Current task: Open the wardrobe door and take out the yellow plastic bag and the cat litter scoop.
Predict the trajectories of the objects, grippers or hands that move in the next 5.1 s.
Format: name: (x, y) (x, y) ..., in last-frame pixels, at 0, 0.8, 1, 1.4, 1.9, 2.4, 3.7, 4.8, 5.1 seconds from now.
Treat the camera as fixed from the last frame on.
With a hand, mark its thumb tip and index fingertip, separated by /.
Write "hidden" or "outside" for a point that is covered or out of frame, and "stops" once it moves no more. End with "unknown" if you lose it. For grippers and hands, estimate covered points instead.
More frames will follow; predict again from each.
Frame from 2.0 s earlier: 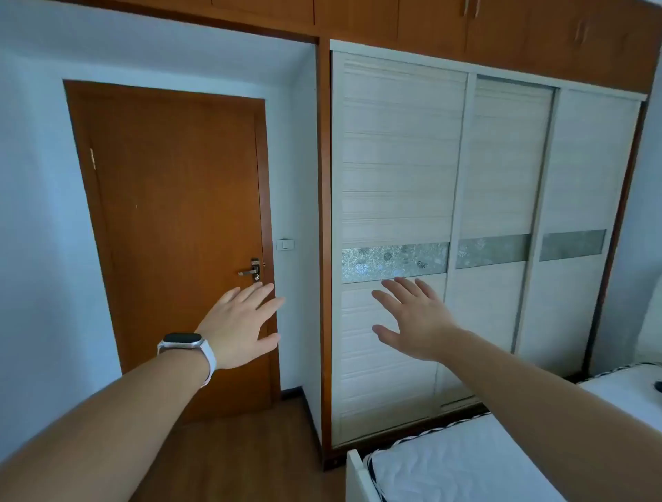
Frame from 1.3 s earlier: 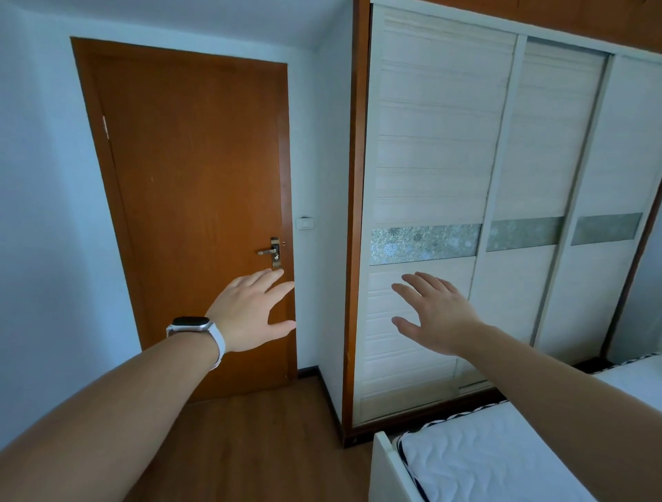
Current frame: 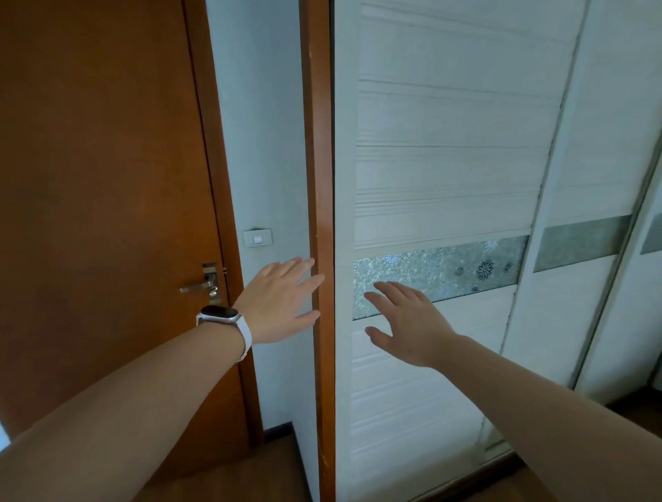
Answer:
white sliding wardrobe door: (434, 254) (439, 248) (438, 248) (448, 245) (473, 245) (515, 243) (582, 242) (561, 421) (561, 421)
left hand: (320, 308)/(324, 270) (334, 235)/(341, 210) (339, 237)/(346, 207) (354, 239)/(368, 206) (391, 229)/(398, 182) (443, 223)/(453, 185) (525, 215)/(537, 178) (421, 286)/(419, 280) (407, 310)/(403, 304)
right hand: (369, 328)/(369, 296) (332, 248)/(349, 218) (334, 247)/(349, 217) (350, 254)/(369, 217) (385, 248)/(402, 214) (437, 238)/(455, 210) (519, 227)/(540, 204) (459, 289)/(463, 283) (445, 310)/(447, 304)

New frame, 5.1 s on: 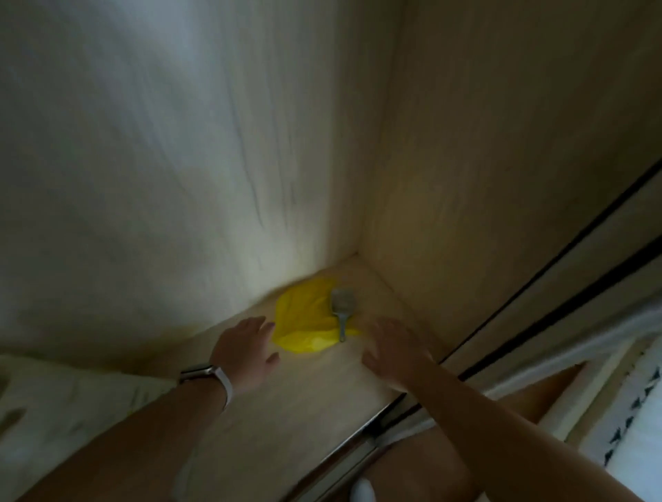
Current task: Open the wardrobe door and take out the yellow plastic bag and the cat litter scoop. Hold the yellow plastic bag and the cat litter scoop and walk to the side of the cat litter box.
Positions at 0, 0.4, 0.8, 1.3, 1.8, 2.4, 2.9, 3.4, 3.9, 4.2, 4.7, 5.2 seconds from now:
yellow plastic bag: (307, 316) (307, 316) (307, 316) (303, 325) (296, 344) (294, 368) (259, 445) outside hidden hidden hidden hidden
grey-blue cat litter scoop: (342, 309) (342, 309) (341, 307) (337, 316) (333, 334) (327, 329) (299, 379) outside hidden hidden hidden hidden
left hand: (278, 353)/(273, 324) (289, 357)/(281, 336) (303, 349)/(295, 322) (289, 379)/(284, 369) (279, 369)/(276, 360) (266, 385)/(265, 379) (205, 464)/(210, 455) outside unknown
right hand: (362, 345)/(367, 316) (346, 350)/(350, 337) (338, 328)/(345, 326) (342, 339)/(345, 328) (338, 350)/(346, 355) (343, 363)/(353, 361) (330, 430)/(343, 438) outside unknown

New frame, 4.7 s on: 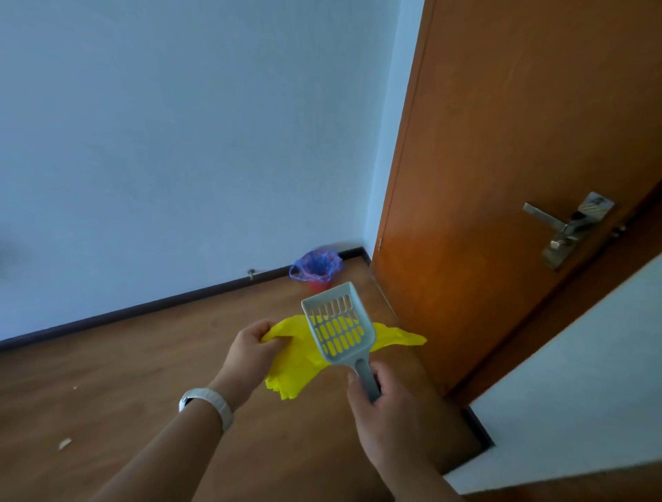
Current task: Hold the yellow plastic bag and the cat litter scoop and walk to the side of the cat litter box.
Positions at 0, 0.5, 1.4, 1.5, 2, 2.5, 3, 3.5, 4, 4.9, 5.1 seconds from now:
yellow plastic bag: (302, 355) (258, 379) (84, 305) (60, 308) outside outside outside outside outside outside outside
grey-blue cat litter scoop: (343, 334) (313, 354) (83, 248) (54, 246) outside outside outside outside outside hidden hidden
left hand: (285, 339)/(289, 336) (223, 361)/(227, 358) (63, 309)/(65, 307) (40, 313)/(42, 311) outside outside outside outside outside outside unknown
right hand: (348, 375)/(358, 390) (328, 382)/(338, 398) (157, 290)/(166, 296) (137, 287)/(145, 293) outside outside outside outside outside outside outside

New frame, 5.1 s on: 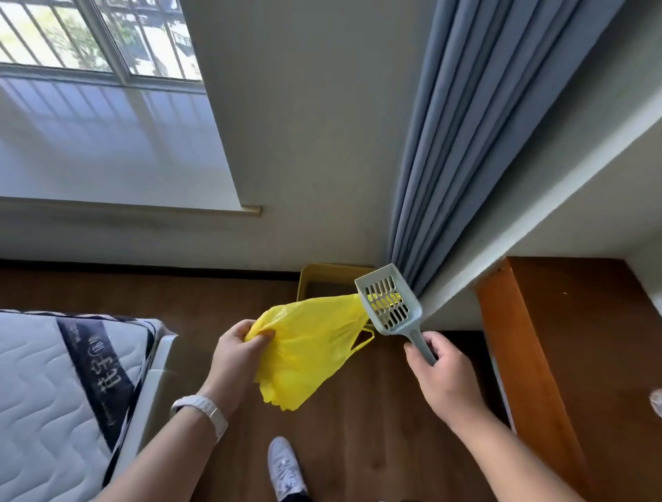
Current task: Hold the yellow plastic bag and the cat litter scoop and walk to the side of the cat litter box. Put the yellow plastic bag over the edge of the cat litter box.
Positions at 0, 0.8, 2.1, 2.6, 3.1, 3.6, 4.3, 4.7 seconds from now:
yellow plastic bag: (307, 344) (315, 326) (304, 329) (302, 337) (305, 329) (316, 320) (341, 332) (326, 342)
grey-blue cat litter scoop: (394, 309) (347, 307) (338, 312) (336, 318) stops
left hand: (271, 332)/(272, 329) (298, 323)/(297, 320) (290, 328)/(292, 325) (288, 335)/(290, 332) (293, 328)/(292, 324) (303, 322)/(303, 318) (327, 342)/(332, 322) (319, 334)/(315, 338)
right hand: (407, 347)/(411, 358) (355, 322)/(357, 327) (345, 318)/(348, 318) (345, 327)/(345, 322) (336, 318)/(338, 314) (332, 317)/(334, 302) (328, 333)/(321, 331) (327, 331)/(331, 337)

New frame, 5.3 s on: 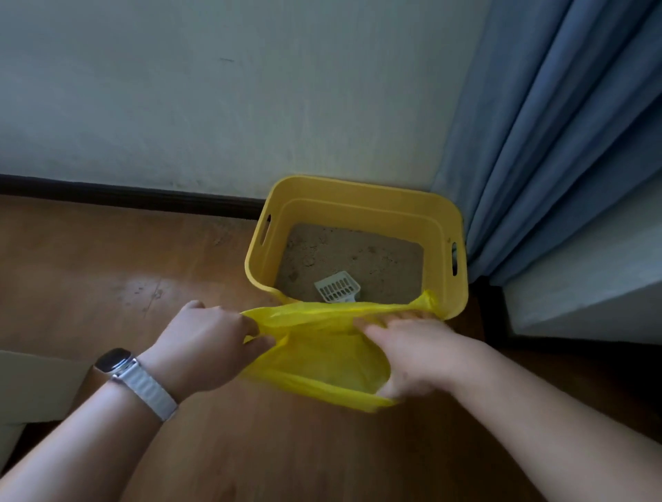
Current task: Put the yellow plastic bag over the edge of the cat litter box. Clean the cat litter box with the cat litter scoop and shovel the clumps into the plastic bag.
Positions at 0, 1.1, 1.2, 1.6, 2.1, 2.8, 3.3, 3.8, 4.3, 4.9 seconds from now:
yellow plastic bag: (326, 352) (379, 335) (372, 334) (333, 347) (296, 339) (300, 356) (274, 369) (239, 379) stops
grey-blue cat litter scoop: (340, 290) (340, 290) (340, 290) (340, 290) (340, 290) (338, 292) (321, 307) (298, 310) (309, 305) (385, 315)
yellow cat litter box: (357, 248) (357, 248) (357, 248) (357, 248) (357, 248) (357, 248) (339, 269) (332, 287) stops
left hand: (281, 333)/(250, 338) (355, 342)/(336, 331) (341, 351)/(320, 335) (285, 352)/(320, 300) (268, 289)/(266, 285) (272, 297)/(267, 297) (240, 309)/(241, 306) (219, 313)/(225, 304) (221, 311)/(225, 304) (224, 308)/(226, 303)
right hand: (372, 399)/(355, 317) (405, 353)/(396, 300) (409, 363)/(401, 300) (363, 399)/(364, 320) (338, 395)/(335, 338) (345, 310)/(362, 313) (328, 332)/(338, 330) (318, 330)/(323, 334) (337, 312)/(340, 318) (415, 299)/(412, 308)

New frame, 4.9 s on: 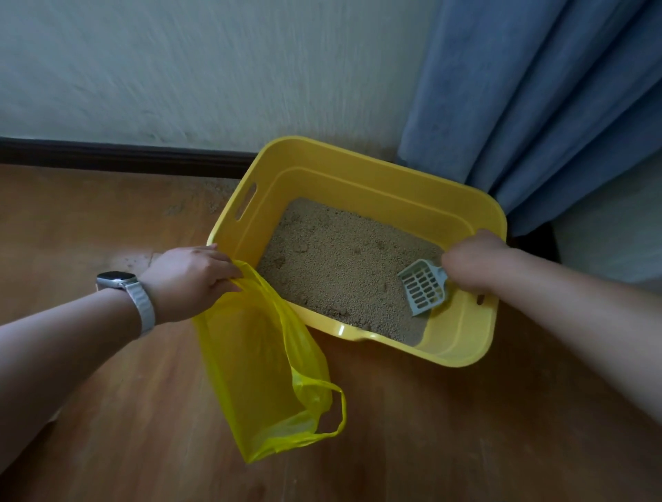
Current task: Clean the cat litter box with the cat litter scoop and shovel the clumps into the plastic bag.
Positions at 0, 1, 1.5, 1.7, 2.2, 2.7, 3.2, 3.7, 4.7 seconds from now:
grey-blue cat litter scoop: (425, 285) (393, 304) (374, 308) (359, 303) (316, 288) (298, 273) (306, 257) (355, 242) (316, 271)
right hand: (465, 265)/(459, 276) (422, 306)/(422, 302) (402, 323)/(409, 322) (383, 319)/(394, 319) (330, 299)/(342, 299) (315, 283)/(320, 282) (332, 280)/(340, 285) (382, 270)/(388, 275) (348, 299)/(360, 302)

